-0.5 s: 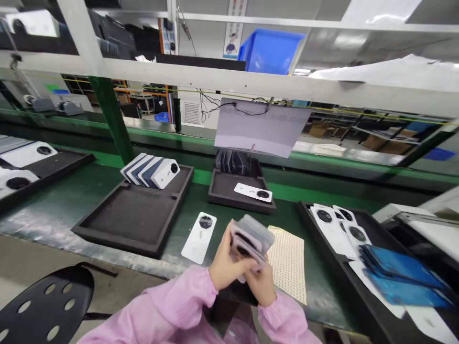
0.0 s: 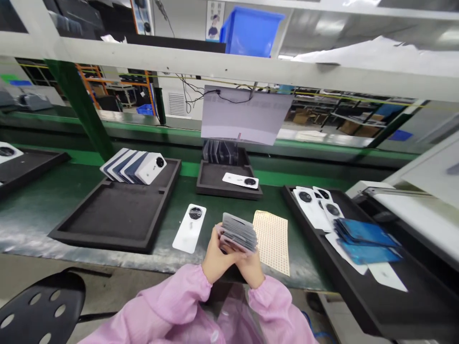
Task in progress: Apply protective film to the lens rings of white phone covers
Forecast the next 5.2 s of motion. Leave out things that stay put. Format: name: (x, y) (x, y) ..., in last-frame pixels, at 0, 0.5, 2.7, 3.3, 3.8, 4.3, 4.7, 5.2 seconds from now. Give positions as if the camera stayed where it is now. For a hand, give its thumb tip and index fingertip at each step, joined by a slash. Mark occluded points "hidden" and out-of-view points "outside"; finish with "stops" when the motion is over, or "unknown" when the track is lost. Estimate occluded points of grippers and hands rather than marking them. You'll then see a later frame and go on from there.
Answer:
stack of phone covers: (239, 235) (240, 236) (154, 166) (159, 167) stops
yellow dotted sticker sheet: (272, 241) (272, 241) (272, 241) (277, 253) (283, 269) (281, 248) (267, 249) (270, 234)
left hand: (243, 254)/(228, 225) (247, 264)/(224, 215) (161, 171)/(155, 160) unknown

